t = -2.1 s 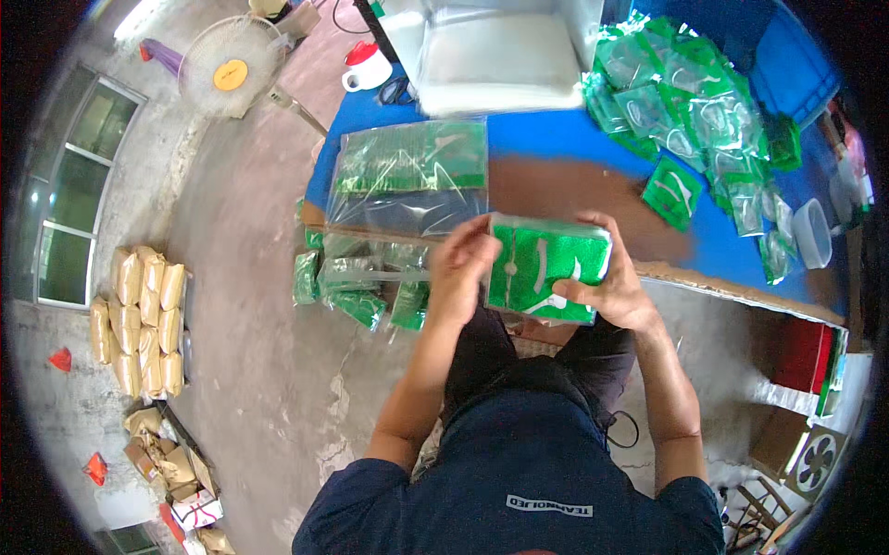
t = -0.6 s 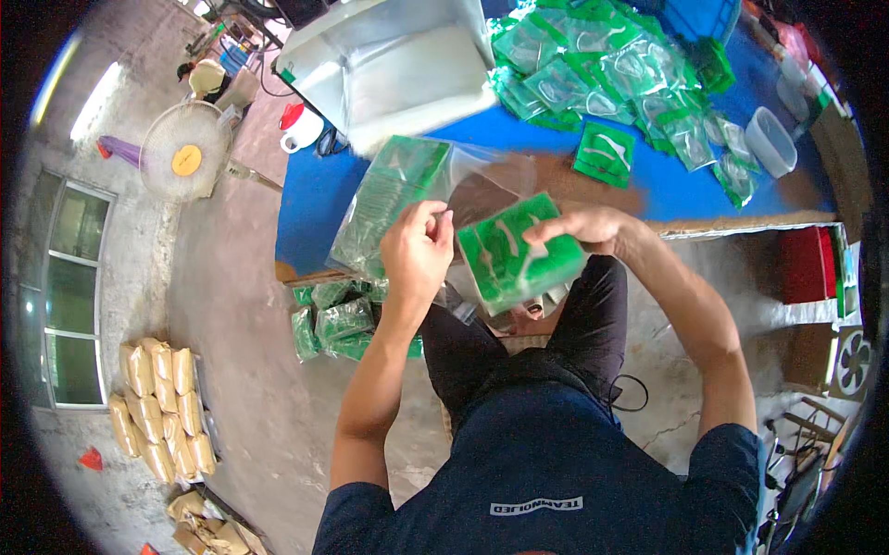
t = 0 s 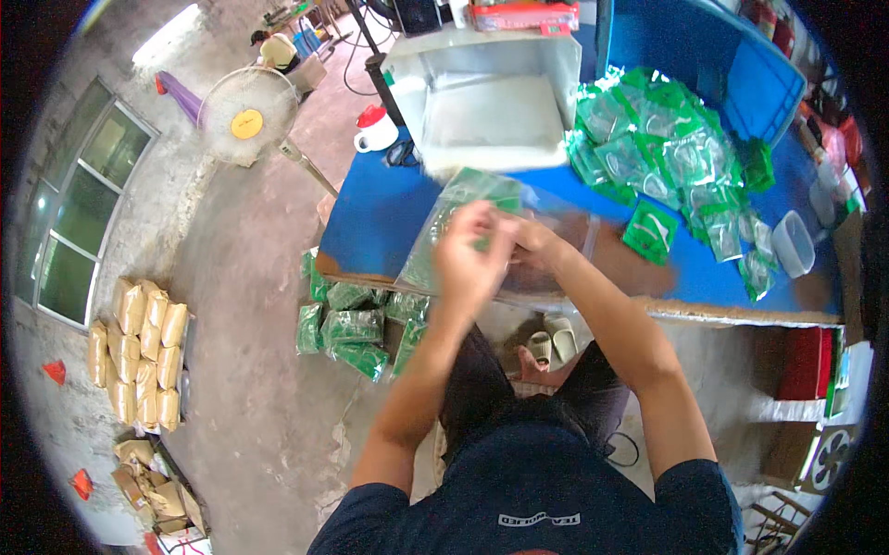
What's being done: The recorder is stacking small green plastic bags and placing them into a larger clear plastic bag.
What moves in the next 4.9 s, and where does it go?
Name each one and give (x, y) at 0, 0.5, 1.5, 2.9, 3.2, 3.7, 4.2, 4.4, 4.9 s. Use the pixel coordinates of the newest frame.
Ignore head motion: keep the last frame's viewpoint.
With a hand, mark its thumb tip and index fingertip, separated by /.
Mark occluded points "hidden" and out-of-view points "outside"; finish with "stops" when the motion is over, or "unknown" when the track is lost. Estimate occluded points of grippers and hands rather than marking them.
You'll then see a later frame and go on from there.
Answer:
large clear plastic bag: (479, 239) (497, 241) (503, 249) (490, 278) (428, 242) (418, 237) stops
squared stack of green bags: (486, 222) (491, 215) (487, 206) (489, 222) (448, 203) stops
fanned bunch of small green bags: (650, 232) (650, 232) (650, 232) (650, 232) (612, 265) (545, 234) (538, 254) (538, 242) (508, 293)
heap of small green bags: (660, 142) (660, 142) (660, 142) (660, 142) (660, 142) (661, 144) (652, 174) (659, 183) (661, 179)
small green and clear bag: hidden hidden hidden hidden hidden hidden hidden (611, 233) (597, 258)
left hand: (506, 226)/(488, 205) (416, 216)/(424, 201) (459, 255)/(445, 205) (470, 284)/(480, 228) (431, 259)/(442, 215) (539, 256)/(530, 260) (531, 273)/(526, 270) (536, 261)/(529, 257) (516, 315)/(511, 305)
right hand: (486, 219)/(486, 224) (493, 225)/(527, 212) (536, 231)/(544, 235) (694, 333)/(668, 318) (598, 315)/(612, 276) (621, 161)/(635, 125) (619, 130)/(643, 105) (613, 149)/(638, 124) (594, 213)/(611, 200)

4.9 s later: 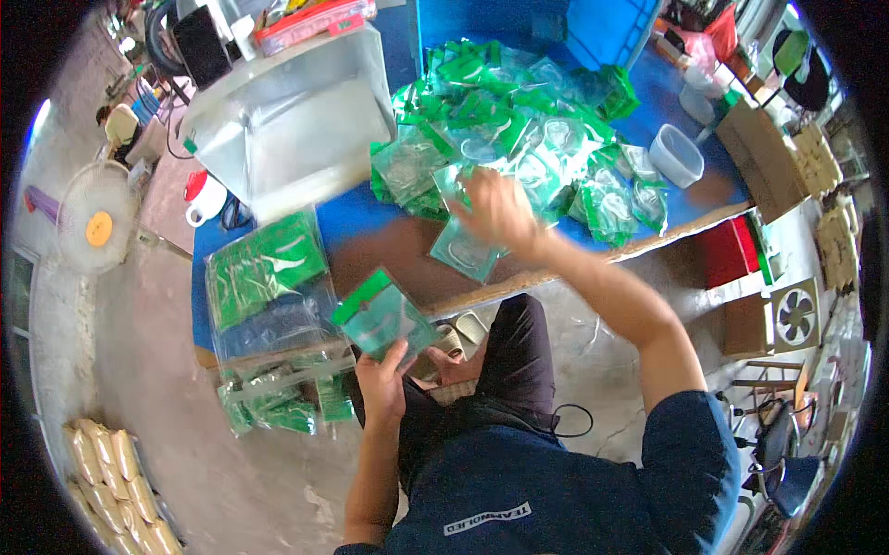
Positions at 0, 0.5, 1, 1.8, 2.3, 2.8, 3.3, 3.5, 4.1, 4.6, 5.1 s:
fanned bunch of small green bags: (385, 321) (425, 310) (428, 304) (415, 326) (429, 310) (413, 319) (406, 321) (416, 321) (415, 317) (418, 326) (415, 327)
small green and clear bag: hidden (518, 223) (476, 235) hidden hidden hidden hidden hidden hidden hidden hidden
small green and clear bag: hidden hidden hidden hidden hidden (476, 182) (513, 188) (499, 250) (419, 309) (427, 321) (442, 300)
small clear plastic piece: hidden hidden hidden hidden hidden hidden hidden hidden (416, 250) (432, 245) (466, 248)
left hand: (400, 340)/(393, 329) (432, 341)/(422, 323) (425, 323)/(434, 315) (433, 355)/(423, 335) (443, 334)/(446, 325) (424, 346)/(421, 323) (411, 352)/(410, 328) (415, 342)/(417, 326) (419, 336)/(415, 323) (422, 347)/(419, 332) (417, 340)/(412, 325)
right hand: (447, 204)/(463, 183) (523, 228)/(538, 192) (501, 255)/(493, 243) (476, 252)/(490, 222) (491, 269)/(485, 250) (480, 181)/(494, 175) (548, 179)/(548, 181) (519, 227)/(510, 219) (438, 255)/(432, 254) (425, 266)/(430, 254) (473, 250)/(468, 254)

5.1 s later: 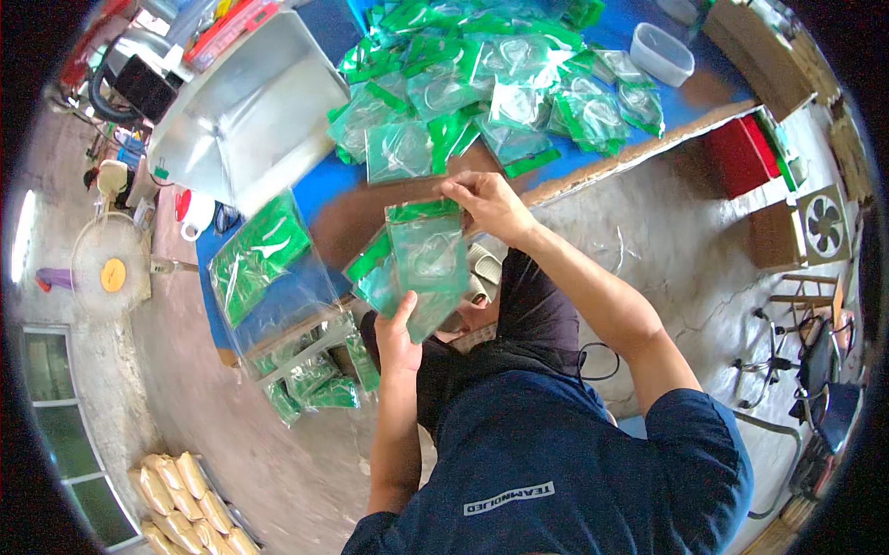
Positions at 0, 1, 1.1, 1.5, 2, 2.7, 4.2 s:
fanned bunch of small green bags: (410, 280) (438, 317) (447, 310) (447, 314) (426, 273) (398, 300) (416, 306)
small green and clear bag: (426, 247) (458, 291) (460, 295) (463, 300) (458, 235) (465, 267) (545, 315)
small clear plastic piece: (439, 189) (335, 299) (324, 311) (245, 224) hidden hidden hidden
left hand: (409, 293)/(404, 279) (429, 325)/(429, 314) (436, 333)/(439, 324) (437, 343)/(438, 332) (439, 290)/(431, 278) (405, 314)/(399, 300) (417, 321)/(411, 306)
right hand: (444, 189)/(444, 195) (374, 318)/(373, 321) (312, 310)/(315, 315) (241, 234)/(251, 215) (482, 241)/(488, 240) (488, 270)/(479, 245) (531, 286)/(529, 294)

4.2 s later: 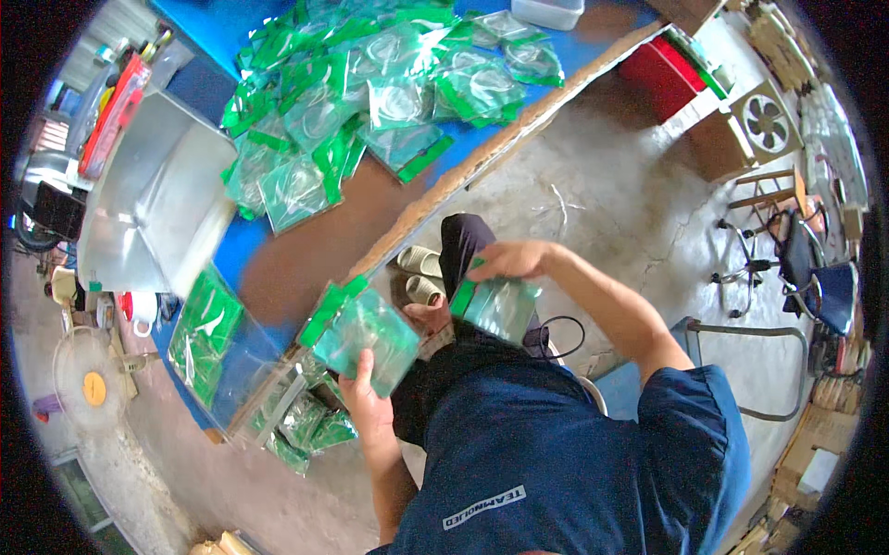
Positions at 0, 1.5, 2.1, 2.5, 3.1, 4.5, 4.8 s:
fanned bunch of small green bags: (361, 336) (331, 371) (334, 337) (343, 338) (334, 353) (341, 365) (329, 363)
small green and clear bag: (299, 191) (432, 325) hidden hidden hidden hidden hidden
small green and clear bag: (408, 150) (408, 150) (398, 156) (349, 246) hidden hidden hidden
small green and clear bag: hidden hidden hidden (325, 168) (333, 272) hidden hidden
small green and clear bag: hidden hidden hidden hidden hidden (317, 238) (334, 291)
left hand: (365, 352)/(358, 337) (345, 393)/(331, 370) (349, 358)/(338, 335) (333, 363)/(340, 337) (355, 374)/(344, 346) (358, 394)/(349, 364) (353, 393)/(339, 358)
right hand: (470, 279)/(473, 286) (436, 310)/(432, 298) (363, 186)/(380, 146) (397, 263)/(372, 238) (383, 279)/(364, 256) (350, 309)/(318, 240) (354, 297)/(349, 287)

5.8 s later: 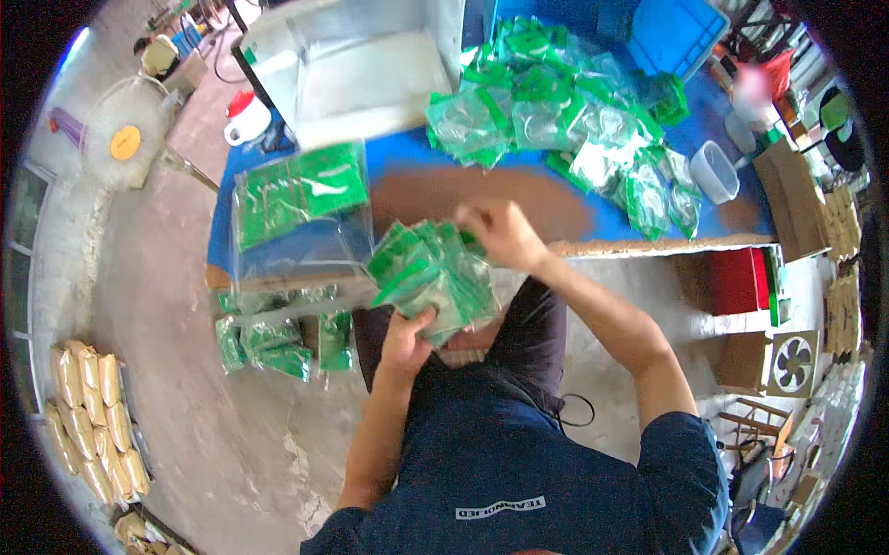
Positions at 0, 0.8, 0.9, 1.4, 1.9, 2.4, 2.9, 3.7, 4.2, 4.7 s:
fanned bunch of small green bags: (431, 277) (403, 282) (401, 279) (406, 279) (389, 307) (408, 281) (386, 307) (416, 281) (399, 295) (407, 277)
small green and clear bag: (465, 122) (462, 145) (436, 206) (431, 256) hidden hidden hidden hidden hidden hidden
small green and clear bag: hidden hidden hidden (475, 123) (450, 255) (415, 270) hidden hidden hidden hidden
small green and clear bag: hidden hidden hidden hidden hidden (476, 122) (461, 235) hidden hidden hidden
small green and clear bag: hidden hidden hidden hidden hidden hidden (484, 126) (484, 126) (484, 126) (455, 172)
left hand: (432, 307)/(429, 280) (410, 314)/(406, 288) (409, 314)/(405, 288) (411, 313)/(409, 287) (391, 345)/(399, 308) (434, 303)/(426, 279) (392, 343)/(392, 313) (427, 305)/(423, 279) (400, 327)/(403, 298) (416, 320)/(410, 290)
right hand: (461, 221)/(461, 211) (460, 206)/(459, 163) (468, 262)/(452, 231) (466, 273)/(456, 264) (487, 283)/(480, 249) (439, 268)/(452, 254) (466, 279)/(462, 242) (470, 201)/(456, 175) (468, 204)/(498, 168) (464, 208)/(469, 170)

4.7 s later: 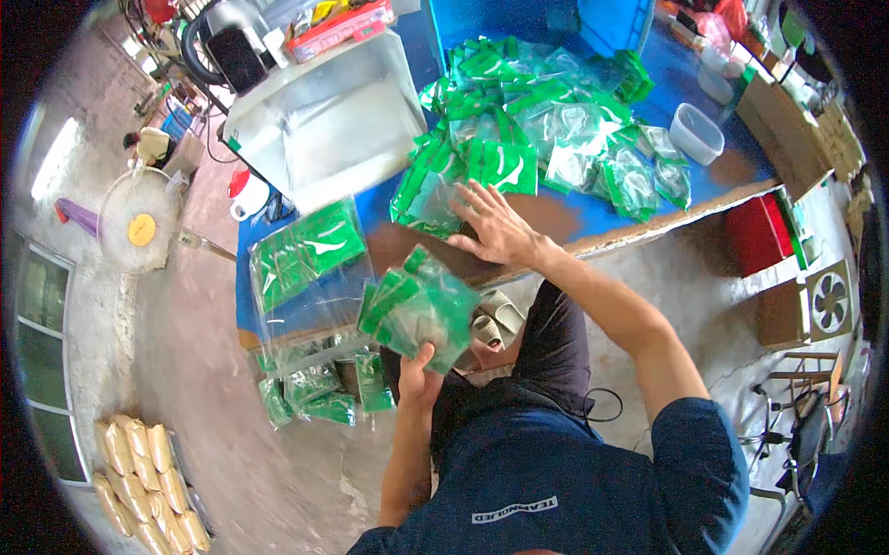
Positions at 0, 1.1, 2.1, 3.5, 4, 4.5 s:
fanned bunch of small green bags: (418, 308) (411, 312) (415, 331) (391, 344) (415, 314) (421, 315)
small green and clear bag: hidden (466, 192) (483, 208) hidden hidden hidden
small green and clear bag: hidden hidden hidden (502, 159) (457, 237) hidden
small green and clear bag: hidden hidden hidden (581, 169) (581, 169) (520, 218)
left hand: (432, 346)/(424, 319) (425, 340)/(422, 317) (403, 364)/(417, 336) (390, 371)/(401, 337) (410, 353)/(418, 328) (412, 357)/(421, 327)
right hand: (456, 235)/(454, 198) (445, 321)/(457, 292) (489, 268)/(495, 211) (451, 283)/(454, 262) (472, 291)/(466, 262) (496, 264)/(509, 239)

